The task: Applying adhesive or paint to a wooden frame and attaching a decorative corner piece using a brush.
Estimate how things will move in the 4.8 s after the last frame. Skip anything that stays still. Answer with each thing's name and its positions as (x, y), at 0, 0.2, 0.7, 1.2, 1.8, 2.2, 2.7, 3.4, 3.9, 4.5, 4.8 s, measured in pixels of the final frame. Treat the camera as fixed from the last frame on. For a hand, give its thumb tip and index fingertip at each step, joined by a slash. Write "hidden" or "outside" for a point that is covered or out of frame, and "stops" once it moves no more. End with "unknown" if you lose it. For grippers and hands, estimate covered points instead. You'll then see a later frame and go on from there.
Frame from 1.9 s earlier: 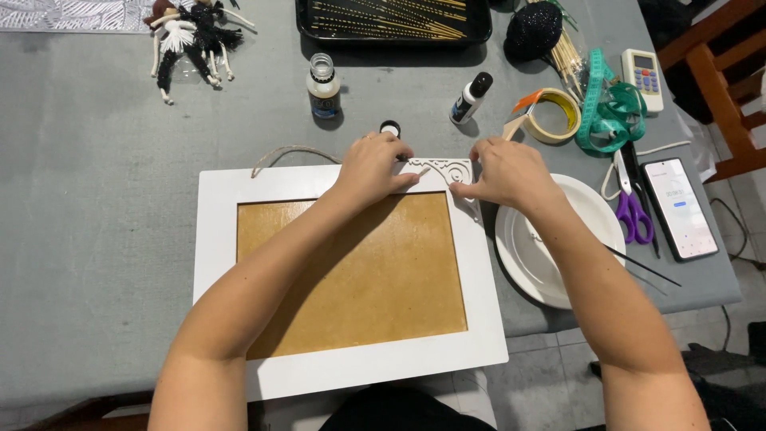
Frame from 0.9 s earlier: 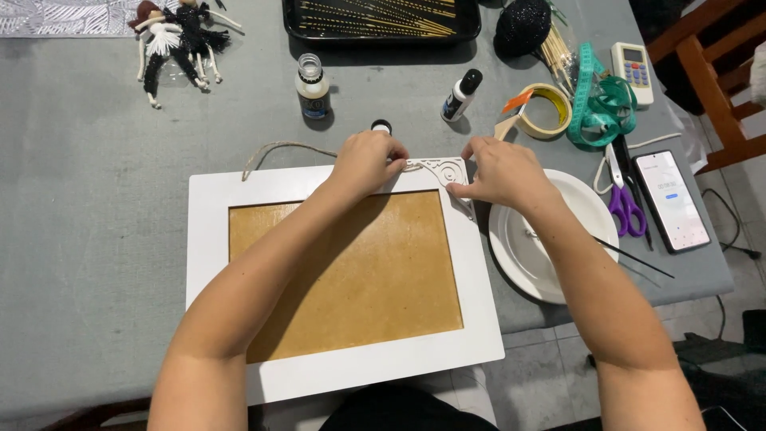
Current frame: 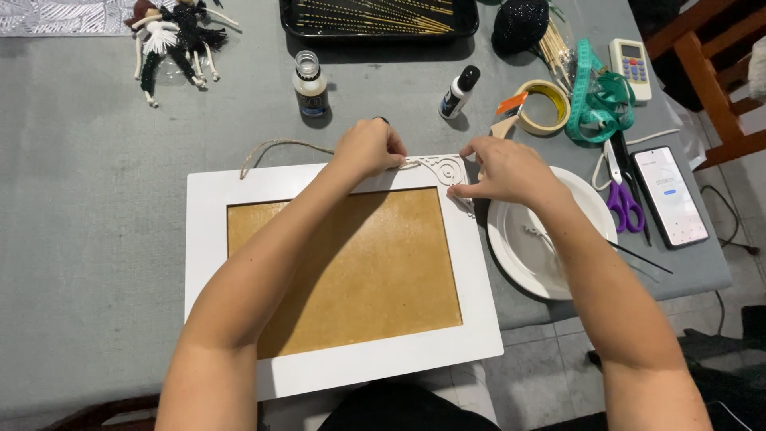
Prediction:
wide brush with orange bristles: (506, 121) (505, 120) (503, 120) (505, 122) (512, 127) (527, 150) (524, 157) (519, 151) (512, 125) (505, 127) (501, 125)
right hand: (449, 192)/(465, 158) (455, 198)/(465, 158) (457, 197)/(465, 155) (460, 198)/(464, 154) (458, 195)/(468, 152) (469, 211)/(481, 194) (469, 207)/(476, 203) (475, 207)/(476, 202) (453, 198)/(464, 153) stops

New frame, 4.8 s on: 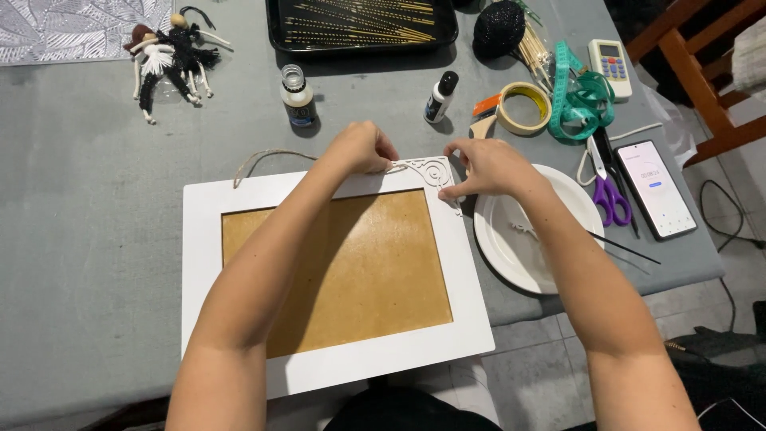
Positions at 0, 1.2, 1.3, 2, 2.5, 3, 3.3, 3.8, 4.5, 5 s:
right hand: (441, 199)/(448, 155) (459, 213)/(442, 155) (461, 217)/(442, 155) stops

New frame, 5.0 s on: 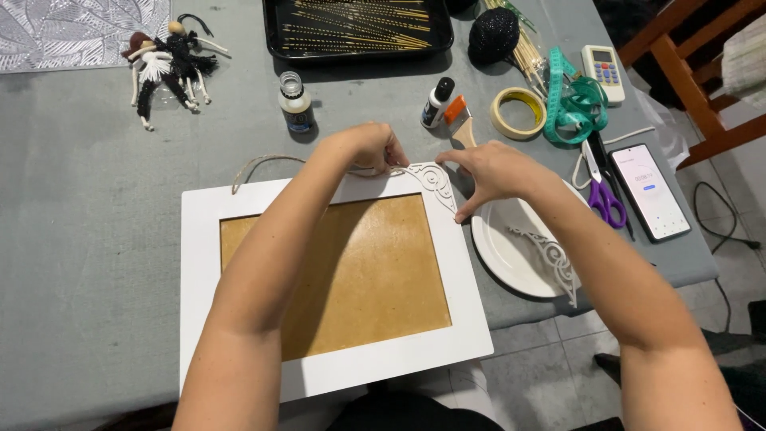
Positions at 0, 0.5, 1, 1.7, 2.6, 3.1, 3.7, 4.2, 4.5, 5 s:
wide brush with orange bristles: (463, 131) (465, 131) (522, 111) (668, 171) (580, 179) (507, 170) (491, 173) stops
twine hanging loop: (290, 158) (290, 158) (290, 158) (302, 155) stops
left hand: (380, 174)/(402, 167) (380, 172)/(404, 166) (378, 171)/(403, 163) (296, 144)/(290, 179) (140, 193)/(182, 174) (182, 179)/(172, 173) (174, 180)/(170, 171) stops
right hand: (457, 223)/(437, 157) (458, 220)/(438, 157) (484, 207)/(477, 122) (684, 191)/(639, 172) (588, 155)/(600, 160) (520, 147)/(535, 145) (507, 151)/(527, 147) (502, 157)/(520, 148) (501, 158)/(524, 151) (496, 157)/(518, 150)

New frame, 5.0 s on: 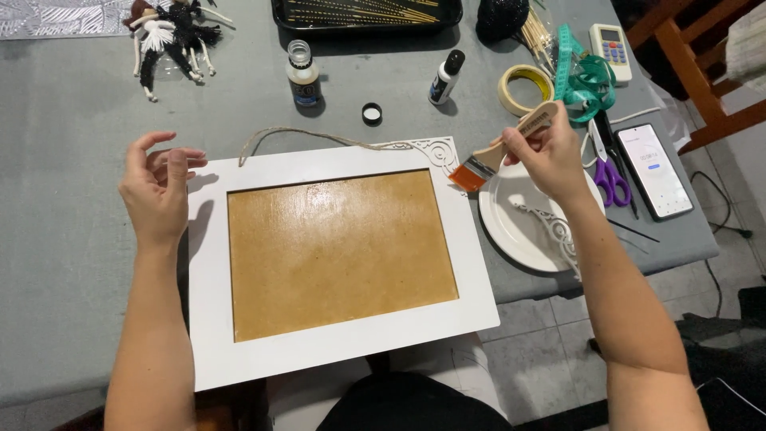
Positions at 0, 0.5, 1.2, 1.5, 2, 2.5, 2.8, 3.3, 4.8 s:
wide brush with orange bristles: (498, 152) (490, 143) (475, 136) (468, 112) (450, 115) (449, 95) (446, 88) (442, 84) (407, 91)
left hand: (179, 148)/(173, 139) (176, 149)/(171, 140) (174, 148)/(167, 137) (172, 147)/(165, 138) (174, 148)/(165, 137) (171, 147)/(164, 137) (168, 148)/(164, 139) (222, 149)/(211, 134) (389, 164)/(382, 165)
right hand: (505, 132)/(528, 125) (494, 124)/(513, 110) (471, 116)/(487, 107) (469, 91)/(488, 80) (442, 98)/(463, 86) (446, 76)/(470, 61) (442, 69)/(466, 58) (439, 59)/(467, 46) (400, 79)/(421, 65)

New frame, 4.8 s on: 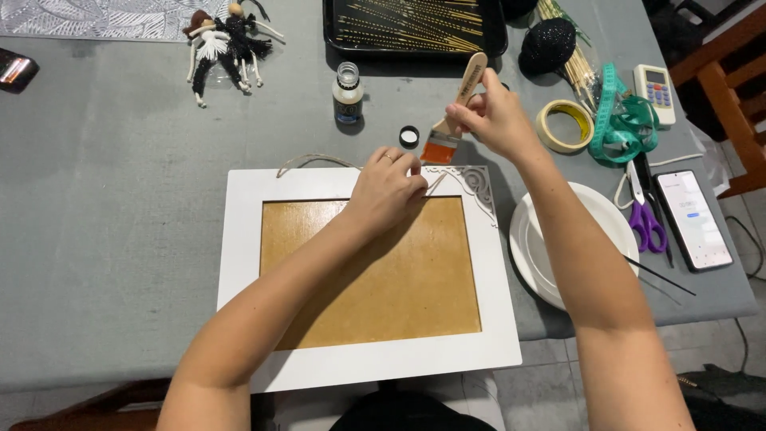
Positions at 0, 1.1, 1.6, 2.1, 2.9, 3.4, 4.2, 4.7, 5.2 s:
wide brush with orange bristles: (452, 120) (649, 340) (599, 373) (567, 340) (556, 315) (575, 324) (669, 350) (758, 294) (689, 231)
open clear bottle with dark label: (348, 96) (348, 96) (348, 96) (348, 96) (348, 96) (348, 96) (351, 98) (355, 86) (485, 134)
white wooden frame with brown panel: (367, 268) (367, 268) (367, 268) (367, 268) (372, 254) (378, 249) stops
twine hanging loop: (345, 163) (361, 146) stops
left hand: (425, 189)/(419, 189) (123, 412)/(172, 395) outside/(161, 395) outside/(150, 342) (164, 400)/(193, 302) (208, 377)/(205, 302) (369, 118)/(330, 74) (377, 105)/(361, 86) (497, 166)/(499, 118)
right hand: (447, 108)/(468, 96) (705, 366)/(686, 361) (630, 396)/(620, 379) (596, 368)/(583, 348) (593, 338)/(575, 316) (614, 351)/(599, 338) (710, 374)/(694, 361) outside (697, 227)/(706, 225)

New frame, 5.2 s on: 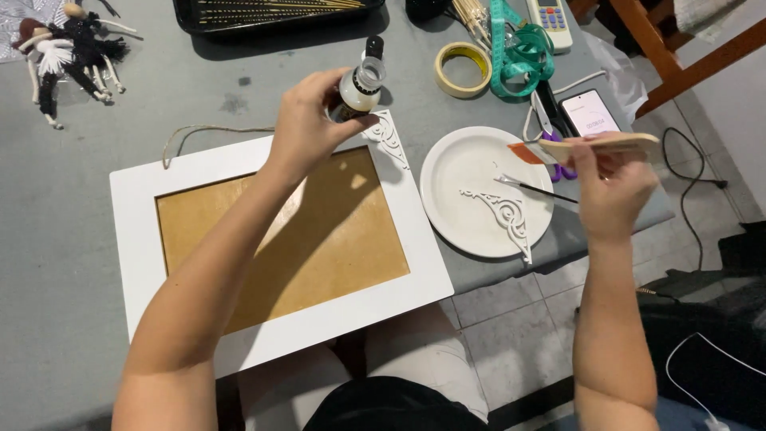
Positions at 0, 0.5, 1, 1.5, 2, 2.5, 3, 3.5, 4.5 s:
wide brush with orange bristles: (572, 148) (510, 145) (516, 142) (531, 131) (526, 122) (535, 127) (564, 129) (575, 134) (553, 129)
open clear bottle with dark label: (357, 92) (277, 76) (213, 69) (223, 67) (221, 70) (332, 97) (421, 119) (451, 133) (456, 132)
left hand: (377, 123)/(362, 72) (304, 98)/(282, 64) (243, 87)/(221, 63) (252, 84)/(228, 58) (251, 86)/(229, 62) (352, 125)/(341, 76) (426, 146)/(422, 102) (449, 153)/(436, 123) (455, 156)/(440, 126)
right hand: (577, 143)/(587, 139) (507, 146)/(521, 136) (517, 140)/(539, 133) (549, 108)/(557, 114) (527, 114)/(542, 108) (549, 104)/(554, 111) (584, 108)/(595, 113) (599, 114)/(612, 119) (579, 109)/(595, 113)

